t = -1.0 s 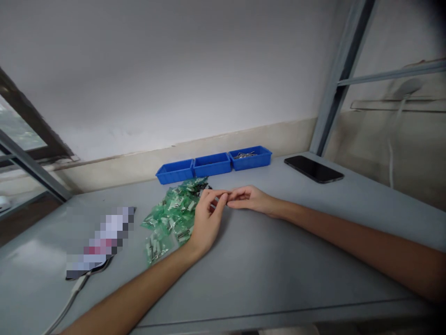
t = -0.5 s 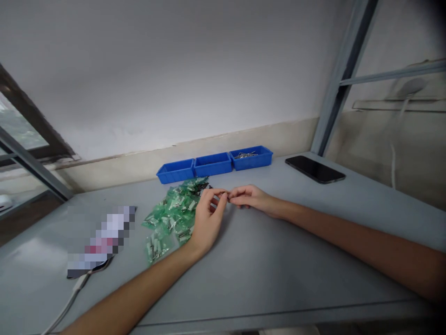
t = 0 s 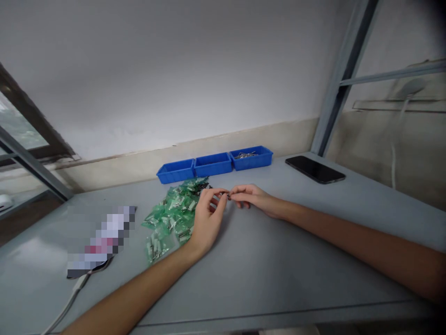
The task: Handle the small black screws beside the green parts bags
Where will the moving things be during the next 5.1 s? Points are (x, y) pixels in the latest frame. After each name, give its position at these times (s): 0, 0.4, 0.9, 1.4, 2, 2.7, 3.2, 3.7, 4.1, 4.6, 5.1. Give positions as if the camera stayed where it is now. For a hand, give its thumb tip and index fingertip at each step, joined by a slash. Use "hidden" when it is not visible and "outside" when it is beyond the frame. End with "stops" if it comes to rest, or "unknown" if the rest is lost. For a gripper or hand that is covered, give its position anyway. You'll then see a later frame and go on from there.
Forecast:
small black screw: (229, 195) (228, 194) (229, 186) (229, 182) hidden hidden hidden hidden hidden hidden hidden
small black screw: hidden hidden hidden hidden hidden hidden hidden hidden (214, 182) (215, 181) (224, 169)
left hand: (226, 195)/(228, 192) (229, 197)/(228, 193) (234, 203)/(237, 202) (245, 210)/(238, 209) (243, 209)/(240, 207) (245, 209)/(241, 207) (236, 203)/(239, 204) (232, 201)/(234, 202) (231, 200)/(233, 201) (233, 201)/(234, 201) (240, 206)/(238, 206)
right hand: (231, 197)/(228, 200) (230, 190)/(229, 198) (232, 183)/(234, 190) (231, 179)/(234, 182) (213, 157)/(214, 159) (209, 196)/(206, 190) (211, 192)/(211, 192) (212, 186)/(214, 185) (214, 184)/(212, 181) (214, 181)/(214, 182) (223, 170)/(224, 172)

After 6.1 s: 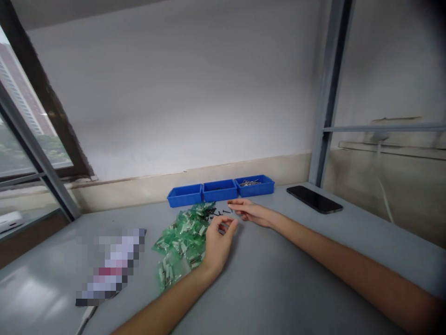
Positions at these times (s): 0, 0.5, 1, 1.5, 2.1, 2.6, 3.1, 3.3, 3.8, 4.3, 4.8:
small black screw: (229, 203) (222, 214) (228, 218) (231, 216) (230, 210) (236, 197) hidden hidden hidden hidden hidden
left hand: (236, 220)/(235, 222) (236, 216)/(235, 230) (225, 217)/(228, 227) (236, 222)/(239, 225) (234, 218)/(236, 223) (254, 238)/(255, 237) (260, 243)/(262, 244) (238, 221)/(243, 222) (231, 217)/(229, 221) (228, 215)/(230, 223) (231, 218)/(233, 223)
right hand: (228, 207)/(225, 204) (232, 223)/(221, 213) (229, 221)/(227, 222) (229, 213)/(232, 216) (230, 207)/(233, 213) (236, 196)/(235, 198) (231, 200)/(228, 191) (238, 223)/(229, 212) (233, 218)/(231, 220) (233, 221)/(228, 217) (232, 217)/(228, 216)

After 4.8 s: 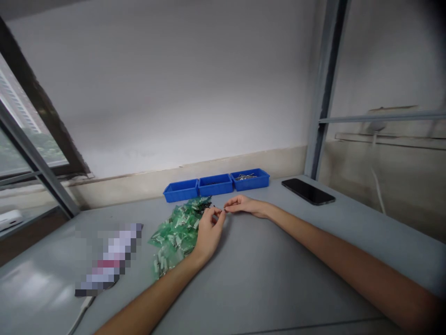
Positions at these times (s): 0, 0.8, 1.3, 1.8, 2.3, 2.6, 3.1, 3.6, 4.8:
small black screw: (224, 209) (224, 208) (223, 202) (225, 200) (226, 189) hidden hidden hidden hidden
left hand: (224, 212)/(226, 216) (222, 210)/(225, 214) (240, 226)/(240, 226) (252, 241)/(250, 238) (253, 241)/(254, 239) (252, 242)/(254, 240) (253, 243)/(255, 242) (228, 210)/(230, 215) (220, 205)/(220, 213)
right hand: (225, 211)/(223, 210) (226, 210)/(224, 210) (224, 200)/(222, 201) (227, 197)/(225, 197) (224, 187)/(224, 189) (220, 197)/(218, 187) (214, 214)/(214, 210) (217, 209)/(217, 208) (219, 210)/(217, 208)

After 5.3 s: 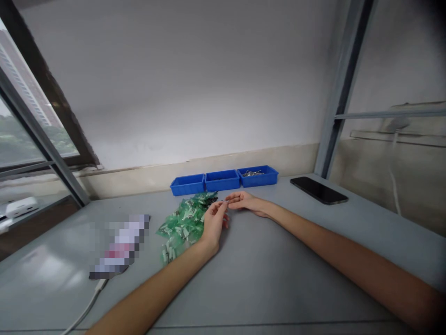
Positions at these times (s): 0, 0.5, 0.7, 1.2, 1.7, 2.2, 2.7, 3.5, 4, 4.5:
small black screw: (226, 202) (223, 201) (222, 201) (226, 205) (226, 209) (231, 200) (231, 193) hidden hidden hidden
left hand: (229, 201)/(228, 204) (229, 201)/(229, 203) (228, 201)/(223, 203) (238, 211)/(229, 208) (238, 213)/(230, 210) (233, 202)/(229, 207) (247, 223)/(245, 206) (257, 238)/(265, 225) (260, 238)/(266, 236) (247, 225)/(252, 224)
right hand: (228, 208)/(223, 201) (227, 211)/(221, 202) (226, 206)/(221, 200) (229, 206)/(224, 206) (229, 213)/(225, 212) (227, 200)/(229, 203) (229, 187)/(231, 190) (304, 182)/(310, 176) (315, 183)/(315, 185) (336, 181)/(335, 197)

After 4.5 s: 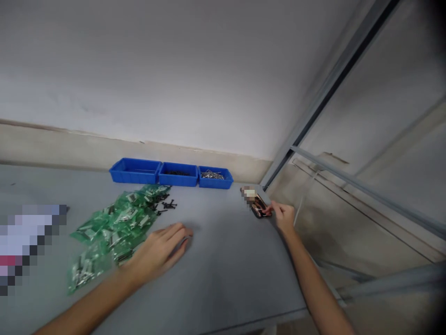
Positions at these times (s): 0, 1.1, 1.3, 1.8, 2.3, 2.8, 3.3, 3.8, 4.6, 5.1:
left hand: (186, 241)/(192, 239) (187, 243)/(192, 242) (188, 244)/(193, 243) (185, 240)/(192, 236) (175, 226)/(179, 225) (176, 226)/(179, 229) (182, 237)/(180, 239) (174, 230)/(181, 230) (182, 237)/(182, 237) (182, 237)/(183, 237)
right hand: (270, 201)/(265, 212) (269, 201)/(263, 207) (267, 200)/(261, 205) (263, 200)/(261, 202) (262, 200)/(259, 200) (261, 201)/(258, 200) (263, 202)/(261, 199) (265, 201)/(264, 198) (261, 201)/(260, 196) (268, 200)/(267, 196)

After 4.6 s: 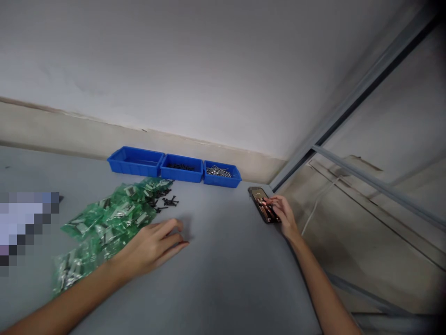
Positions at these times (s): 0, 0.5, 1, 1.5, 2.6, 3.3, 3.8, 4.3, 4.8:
right hand: (273, 205)/(271, 200) (280, 205)/(279, 200) (272, 205)/(271, 199) (271, 205)/(269, 199) (282, 205)/(281, 198) (265, 206)/(265, 198) (281, 207)/(274, 212) (284, 209)/(275, 219) (283, 209)/(273, 213)

